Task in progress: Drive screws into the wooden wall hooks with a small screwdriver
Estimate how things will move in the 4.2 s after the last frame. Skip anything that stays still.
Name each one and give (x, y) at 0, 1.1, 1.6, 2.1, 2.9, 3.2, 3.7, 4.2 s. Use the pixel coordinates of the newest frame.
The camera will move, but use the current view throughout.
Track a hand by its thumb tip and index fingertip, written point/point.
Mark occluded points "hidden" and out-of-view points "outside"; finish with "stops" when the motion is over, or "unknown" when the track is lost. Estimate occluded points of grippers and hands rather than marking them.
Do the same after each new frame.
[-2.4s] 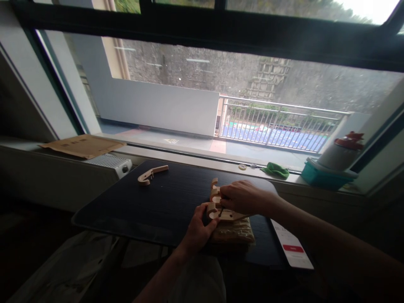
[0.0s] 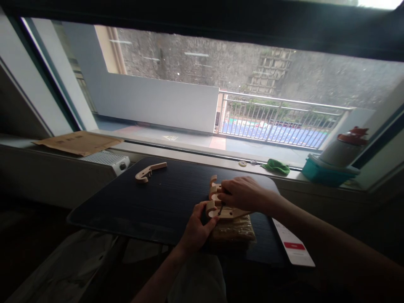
right hand: (220, 195)/(227, 197) (218, 190)/(225, 196) (220, 196)/(222, 199) (221, 200)/(220, 202) (215, 194)/(220, 197) (217, 191)/(226, 195) (218, 198)/(222, 202) (223, 204)/(223, 207)

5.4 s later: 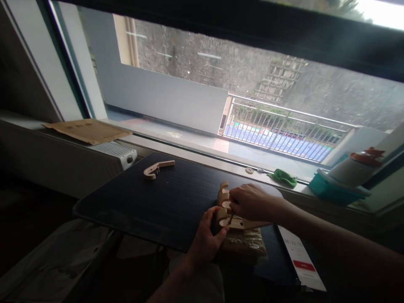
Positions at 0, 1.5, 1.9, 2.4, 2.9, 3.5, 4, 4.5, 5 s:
small black screwdriver: (232, 214) (244, 225) (240, 211) (237, 202) (237, 205) (239, 210) (238, 209) (244, 210) (238, 206)
block with wooden hooks attached: (239, 227) (228, 207) (228, 203) (227, 202) (227, 204) (228, 205) (229, 204) stops
left hand: (225, 230)/(219, 210) (221, 211)/(224, 183) (218, 205)/(221, 190) (217, 204)/(221, 189) (219, 209)/(223, 191) (222, 212)/(221, 189) (221, 211)/(221, 189) stops
right hand: (230, 205)/(237, 209) (243, 225)/(237, 211) (244, 215)/(237, 204) (241, 208)/(234, 203) (243, 212)/(238, 213) (243, 214)/(241, 218) (244, 212)/(241, 215) (241, 213)/(237, 209) (249, 212)/(241, 212)

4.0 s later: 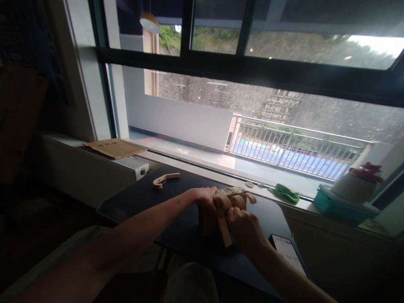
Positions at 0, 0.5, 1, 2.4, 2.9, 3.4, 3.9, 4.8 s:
small black screwdriver: (229, 213) (233, 215) (228, 211) (231, 214) (235, 219) (234, 217) (233, 216) (232, 212)
right hand: (233, 216)/(232, 219) (231, 216)/(229, 214) (237, 215)/(231, 216) (239, 219)/(235, 223) (233, 218)/(233, 224) (233, 216)/(232, 225) (233, 220)/(235, 225) (241, 217)/(234, 212)

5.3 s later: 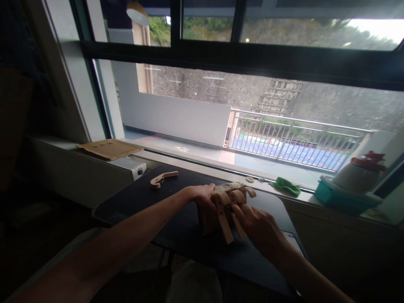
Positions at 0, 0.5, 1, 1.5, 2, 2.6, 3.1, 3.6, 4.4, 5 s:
small black screwdriver: (232, 211) (233, 212) (238, 219) (235, 218) (236, 212) (238, 216) (235, 215) (235, 214) (235, 216) (238, 221)
right hand: (247, 217)/(235, 208) (240, 217)/(235, 216) (235, 221)/(233, 224) (235, 221)/(234, 221) (238, 215)/(238, 216) (237, 218)/(235, 217) (240, 218)/(239, 223) (240, 219)/(236, 220) (240, 221)/(239, 225) (236, 223)/(234, 224)

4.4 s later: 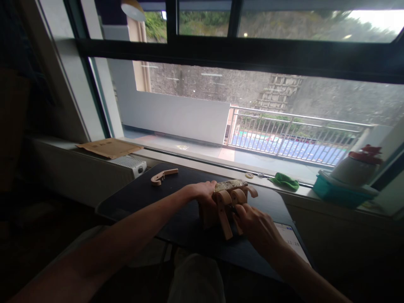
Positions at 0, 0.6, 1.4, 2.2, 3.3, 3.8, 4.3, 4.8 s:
right hand: (239, 214)/(238, 218) (235, 216)/(234, 217) (235, 214)/(236, 220) (239, 213)/(234, 211) (237, 209)/(235, 211) (235, 212)/(232, 207) (234, 210)/(233, 216) (239, 212)/(236, 214)

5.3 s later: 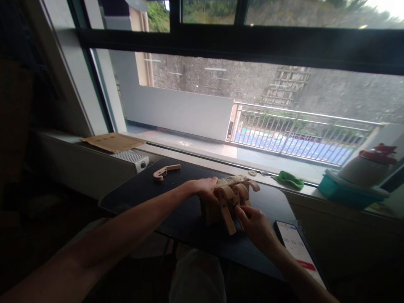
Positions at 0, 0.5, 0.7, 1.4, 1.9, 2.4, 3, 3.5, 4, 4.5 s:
right hand: (237, 207)/(234, 215) (236, 211)/(237, 217) (234, 210)/(234, 219) (236, 207)/(234, 210) (242, 211)/(233, 204) (237, 205)/(233, 204) (237, 204)/(236, 206) (240, 208)/(237, 208) (239, 207)/(236, 203) (242, 213)/(239, 206)

